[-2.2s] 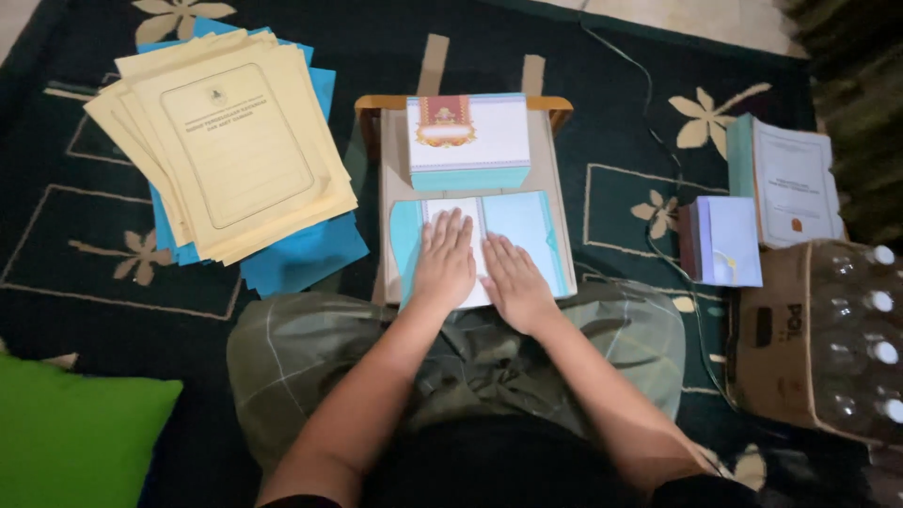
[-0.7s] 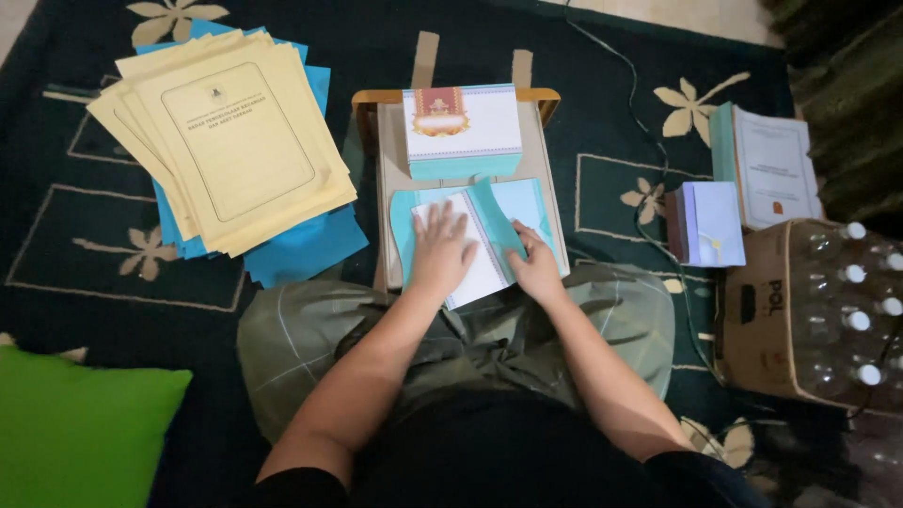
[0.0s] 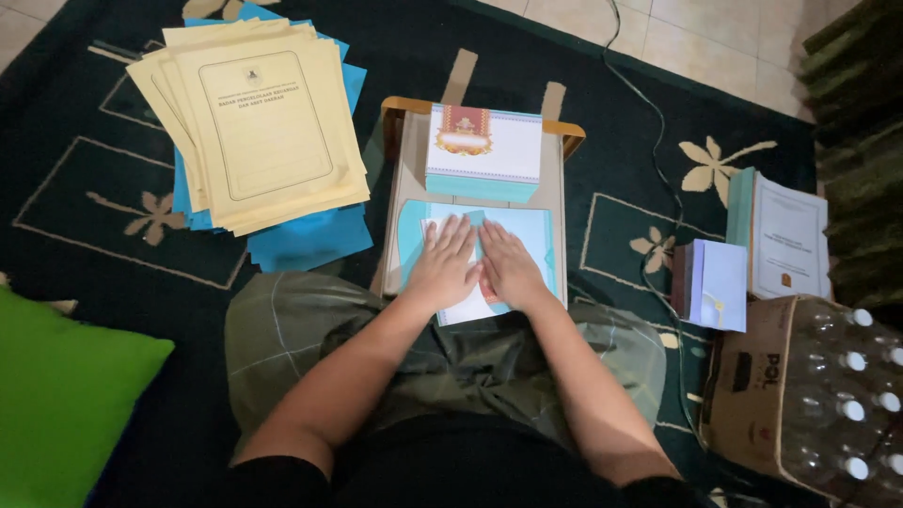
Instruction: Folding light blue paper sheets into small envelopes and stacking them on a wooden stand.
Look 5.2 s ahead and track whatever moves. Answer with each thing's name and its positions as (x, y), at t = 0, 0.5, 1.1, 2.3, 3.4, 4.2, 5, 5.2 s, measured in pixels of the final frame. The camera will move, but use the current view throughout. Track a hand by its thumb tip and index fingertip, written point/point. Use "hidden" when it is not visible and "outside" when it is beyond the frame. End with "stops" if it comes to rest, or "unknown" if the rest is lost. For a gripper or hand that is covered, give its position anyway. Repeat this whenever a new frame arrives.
light blue and white envelope sheet: (466, 265) (468, 265) (464, 265) (475, 266) (463, 265) (470, 268) (507, 246) (514, 186)
left hand: (479, 268)/(473, 231) (477, 264)/(469, 226) (456, 252)/(462, 229) (482, 262)/(499, 261) (478, 252)/(473, 223) (471, 251)/(471, 220) (477, 264)/(490, 255) (459, 197)/(455, 176)
right hand: (485, 260)/(481, 227) (497, 299)/(489, 264) (494, 285)/(493, 251) (530, 266)/(521, 247) (494, 285)/(498, 245) (492, 253)/(484, 223) (561, 257)/(556, 239) (551, 223)/(578, 189)

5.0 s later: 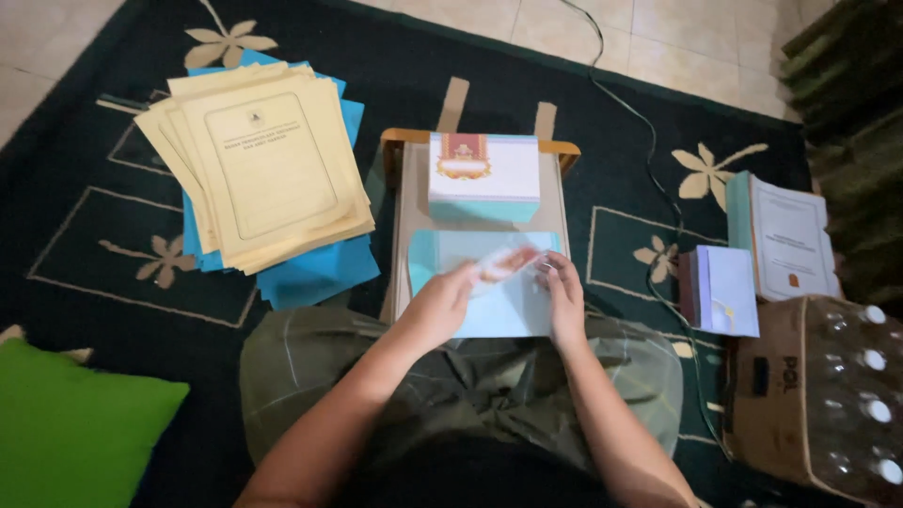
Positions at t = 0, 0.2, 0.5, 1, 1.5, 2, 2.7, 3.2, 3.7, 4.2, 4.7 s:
light blue and white envelope sheet: (501, 264) (504, 206) (478, 161) stops
light blue and white envelope sheet: (491, 302) (491, 302) (491, 302) (491, 302) (480, 274) (468, 267) (452, 275) (459, 278) (454, 276) (431, 290) (459, 268)
left hand: (472, 283)/(484, 273) (451, 218)/(446, 198) (463, 203)/(445, 170) (473, 213)/(456, 182) (506, 283)/(498, 249) (466, 251)/(463, 251) (467, 255)/(478, 223) (472, 268)/(468, 239) (471, 307)/(504, 264) (460, 323)/(477, 262) (443, 250)/(430, 236)
right hand: (554, 271)/(548, 254) (542, 239)/(566, 205) (520, 184)/(540, 157) (537, 224)/(546, 207) (541, 289)/(559, 277) (493, 308)/(490, 291) (488, 306)/(484, 288) (477, 262)/(485, 232) (556, 273)/(548, 254) (561, 271)/(545, 251) (507, 288)/(506, 284)

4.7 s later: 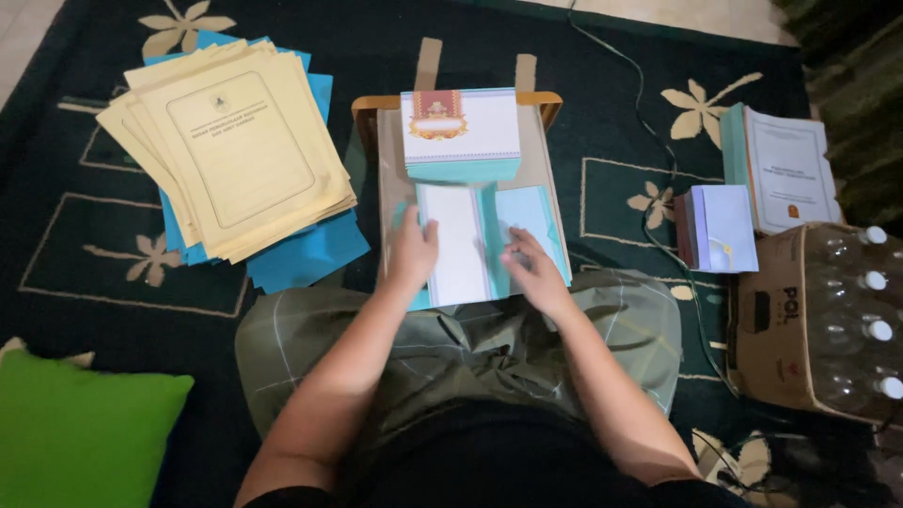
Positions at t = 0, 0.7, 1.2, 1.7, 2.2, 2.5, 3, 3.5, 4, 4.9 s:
light blue and white envelope sheet: (456, 243) (454, 256) (453, 256) (463, 257) (461, 254) (459, 254) (458, 253) (455, 253) (457, 256) (472, 226)
left hand: (436, 224)/(422, 212) (468, 250)/(467, 222) (460, 250)/(453, 222) (470, 254)/(490, 253) (467, 251)/(487, 253) (463, 248)/(485, 216) (472, 245)/(480, 245) (470, 248)/(483, 221) (461, 245)/(457, 214) (445, 245)/(457, 235)
right hand: (504, 258)/(502, 254) (480, 250)/(472, 220) (491, 294)/(486, 258) (519, 257)/(515, 245) (525, 256)/(526, 243) (492, 279)/(493, 262) (519, 260)/(506, 255) (499, 257)/(491, 252) (474, 234)/(466, 203) (532, 243)/(545, 212)

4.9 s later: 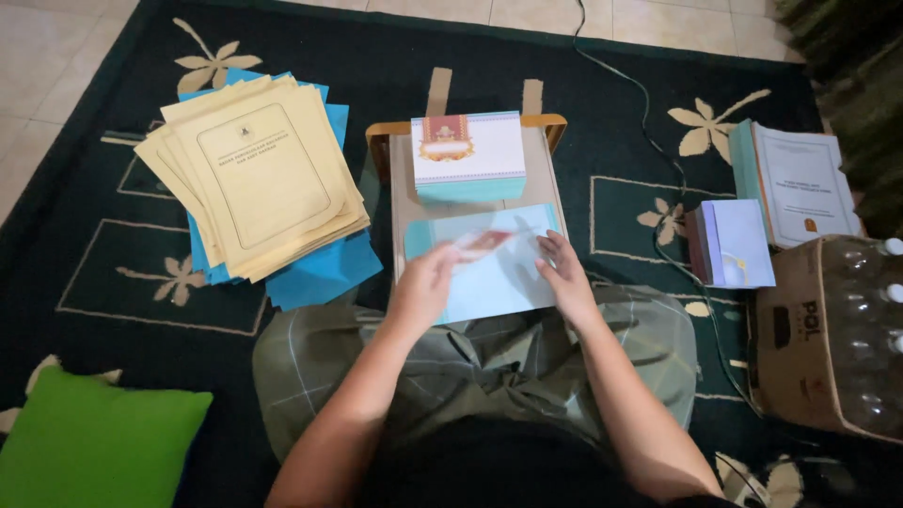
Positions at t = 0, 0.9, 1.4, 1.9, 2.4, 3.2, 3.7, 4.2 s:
light blue and white envelope sheet: (477, 246) (466, 160) (463, 151) stops
light blue and white envelope sheet: (488, 279) (488, 279) (488, 279) (482, 264) (479, 263) (477, 265) (458, 268) (463, 265)
left hand: (452, 264)/(463, 255) (453, 202)/(436, 179) (475, 238)/(464, 218) (509, 322)/(502, 267) (505, 310)/(495, 267) (491, 290)/(498, 275) (447, 245)/(427, 215) (442, 234)/(446, 224)
right hand: (537, 263)/(548, 234) (482, 191)/(511, 157) (530, 227)/(537, 215) (535, 276)/(561, 254) (548, 263)/(554, 258) (530, 271)/(524, 247) (485, 307)/(483, 280) (489, 302)/(485, 276)

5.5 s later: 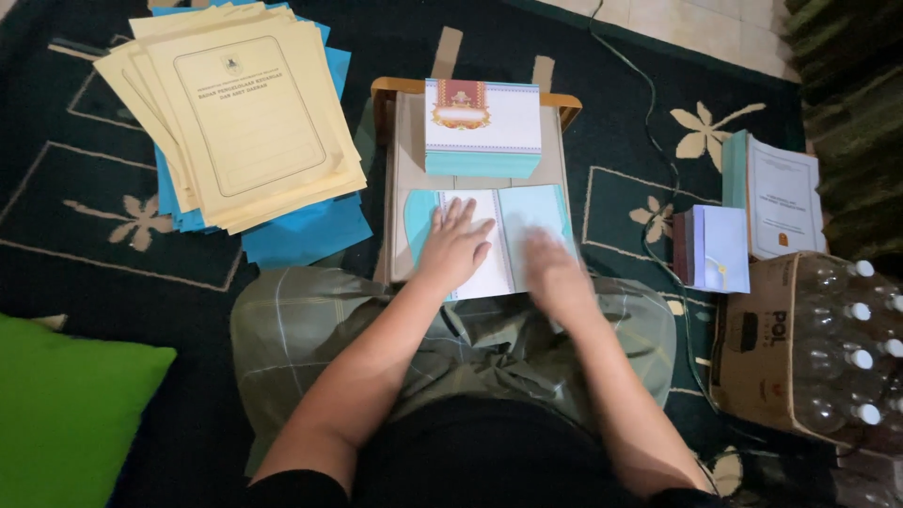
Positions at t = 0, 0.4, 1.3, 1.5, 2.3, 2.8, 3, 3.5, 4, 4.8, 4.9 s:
light blue and white envelope sheet: (466, 244) (461, 243) (476, 252) (481, 230) (448, 241) (453, 245) (454, 242) (457, 240) (440, 240) stops
left hand: (488, 245)/(493, 223) (479, 238)/(480, 210) (495, 213)/(498, 199) (445, 196)/(438, 181) (463, 236)/(459, 205) (459, 240)/(456, 209) (460, 232)/(468, 227) (470, 245)/(484, 248) (460, 231)/(451, 197) (460, 231)/(459, 199) (474, 248)/(481, 227)
right hand: (533, 266)/(527, 236) (490, 228)/(489, 198) (567, 256)/(555, 234) (519, 248)/(563, 204) (481, 256)/(469, 224) (487, 290)/(484, 252) (515, 268)/(511, 244) (518, 262)/(511, 245) (482, 276)/(479, 244) (474, 277)/(473, 240) (482, 265)/(481, 235)

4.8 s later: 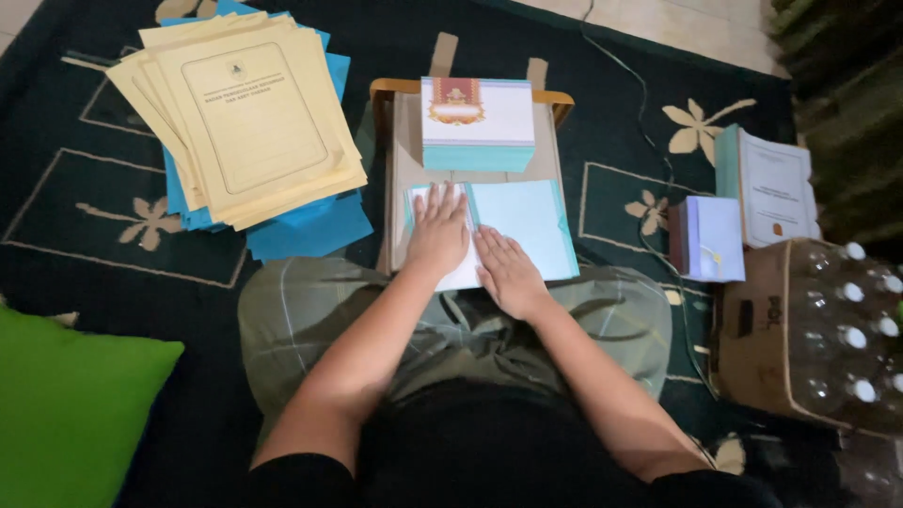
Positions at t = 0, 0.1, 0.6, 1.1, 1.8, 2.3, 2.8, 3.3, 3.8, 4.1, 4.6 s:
light blue and white envelope sheet: (444, 237) (446, 237) (445, 226) (486, 187) (480, 109) stops
light blue and white envelope sheet: hidden hidden (502, 230) (502, 230) (502, 230) (502, 230) (489, 225) (464, 231) (468, 229) (461, 232) (451, 244)
left hand: (464, 227)/(462, 197) (478, 243)/(484, 223) (465, 258)/(478, 227) (444, 171)/(405, 132) (466, 152)/(444, 118) (518, 231)/(502, 205) (513, 243)/(511, 219) (482, 227)/(490, 204) (477, 230)/(481, 206) (478, 231)/(481, 205) (489, 260)/(500, 220)
right hand: (478, 270)/(477, 235) (486, 258)/(484, 231) (539, 225)/(515, 211) (537, 191)/(546, 170) (507, 126)/(531, 105) (568, 235)/(581, 223) (570, 241)/(538, 231) (513, 266)/(505, 249) (490, 206)/(492, 178) (496, 264)/(498, 228) (582, 221)/(569, 206)

